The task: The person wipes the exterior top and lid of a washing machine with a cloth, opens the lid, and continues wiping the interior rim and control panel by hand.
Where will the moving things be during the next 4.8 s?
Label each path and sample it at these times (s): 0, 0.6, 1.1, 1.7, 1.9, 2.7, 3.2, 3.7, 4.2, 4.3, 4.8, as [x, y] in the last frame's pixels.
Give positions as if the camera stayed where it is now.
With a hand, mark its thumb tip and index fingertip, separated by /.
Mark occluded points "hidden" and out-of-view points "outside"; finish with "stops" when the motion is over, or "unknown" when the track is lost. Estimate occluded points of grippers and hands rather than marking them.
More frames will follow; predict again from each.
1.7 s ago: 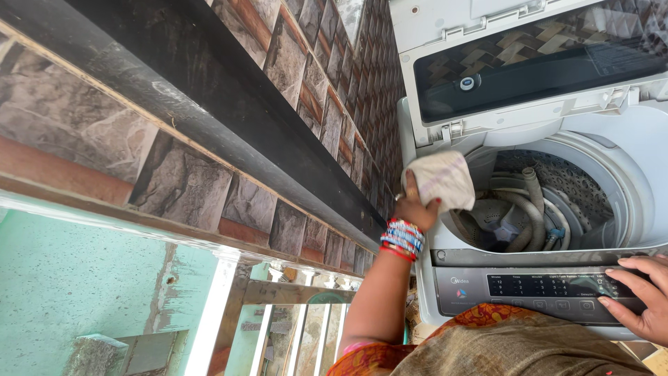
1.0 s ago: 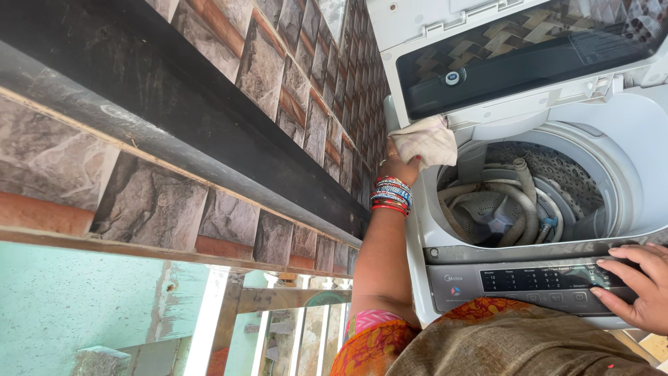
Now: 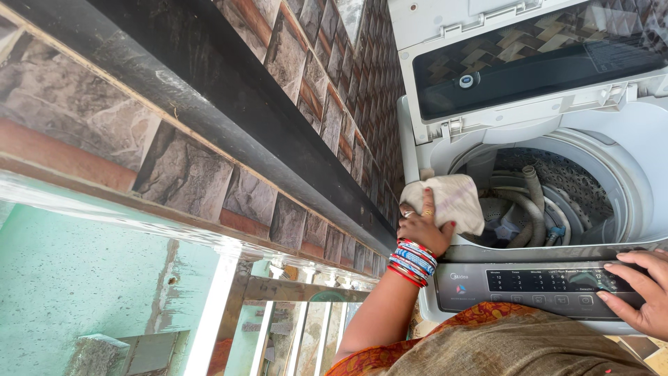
beige cleaning cloth: [446, 204] [433, 171] [437, 160] [439, 198] [439, 202] [434, 168] [435, 166] [434, 183] [441, 210] [442, 212] [437, 201]
left hand: [452, 223]/[423, 185] [440, 188]/[426, 152] [434, 177]/[426, 143] [446, 219]/[441, 194] [449, 221]/[440, 197] [436, 191]/[439, 155] [436, 189]/[440, 152] [441, 204]/[436, 169] [451, 226]/[437, 200] [453, 228]/[438, 203] [445, 217]/[431, 190]

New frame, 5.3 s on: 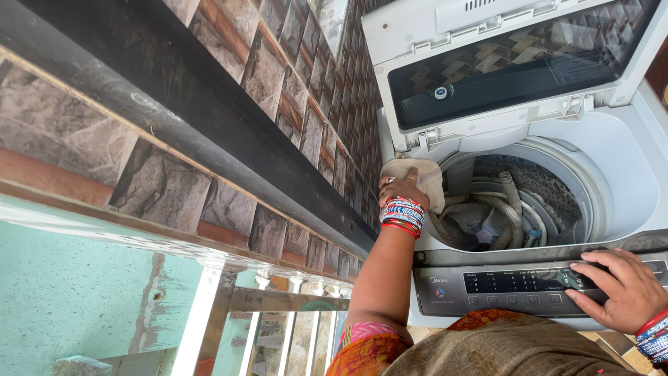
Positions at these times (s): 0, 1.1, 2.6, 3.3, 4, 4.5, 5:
beige cleaning cloth: [415, 182] [416, 173] [419, 194] [425, 215] [431, 222] [441, 225] [435, 216]
left hand: [419, 201]/[413, 167] [421, 193]/[412, 160] [424, 211]/[414, 178] [436, 230]/[421, 206] [444, 240]/[425, 218] [454, 244]/[433, 222] [450, 230]/[428, 210]

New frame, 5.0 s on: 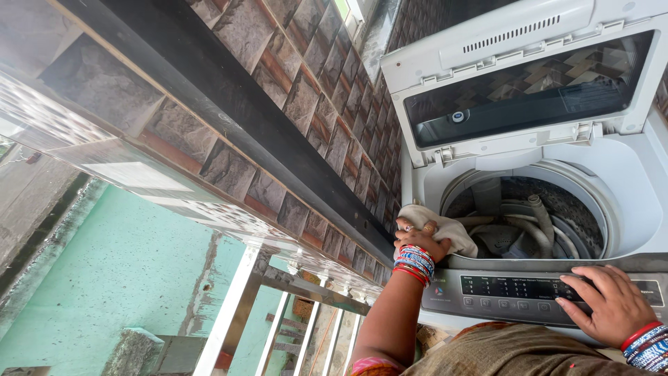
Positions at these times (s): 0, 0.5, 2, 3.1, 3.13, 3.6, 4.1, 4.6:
beige cleaning cloth: [438, 229] [439, 224] [442, 244] [434, 183] [435, 181] [434, 197] [440, 230] [433, 214]
left hand: [450, 242]/[434, 224] [448, 236]/[435, 215] [443, 267]/[424, 246] [435, 195]/[420, 176] [435, 194]/[420, 175] [434, 212]/[421, 190] [440, 248]/[420, 227] [439, 230]/[420, 206]

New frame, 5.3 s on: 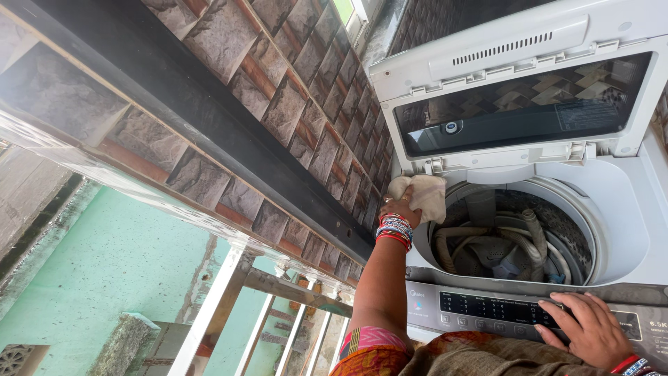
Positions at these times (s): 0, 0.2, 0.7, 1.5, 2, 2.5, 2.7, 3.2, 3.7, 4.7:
beige cleaning cloth: [420, 196] [422, 194] [420, 210] [424, 247] [426, 241] [425, 218] [423, 210] [423, 192] [422, 197] [425, 246]
left hand: [421, 211]/[410, 184] [421, 208]/[405, 177] [421, 226]/[404, 196] [422, 268]/[404, 245] [415, 248]/[407, 232] [407, 223]/[389, 197] [406, 213]/[386, 196] [405, 196]/[387, 178] [406, 199]/[399, 177] [406, 256]/[389, 228]

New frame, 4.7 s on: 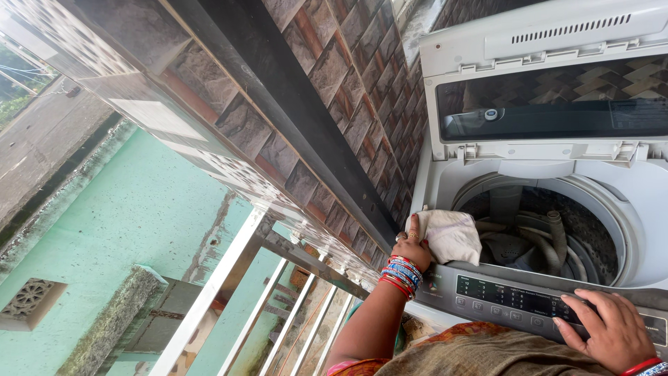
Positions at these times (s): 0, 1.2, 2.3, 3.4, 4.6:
beige cleaning cloth: [446, 235] [460, 251] [490, 257] [453, 226] [443, 232]
left hand: [425, 242]/[411, 213] [478, 279]/[459, 241] [462, 285]/[481, 260] [435, 272]/[441, 240] [454, 274]/[441, 241]

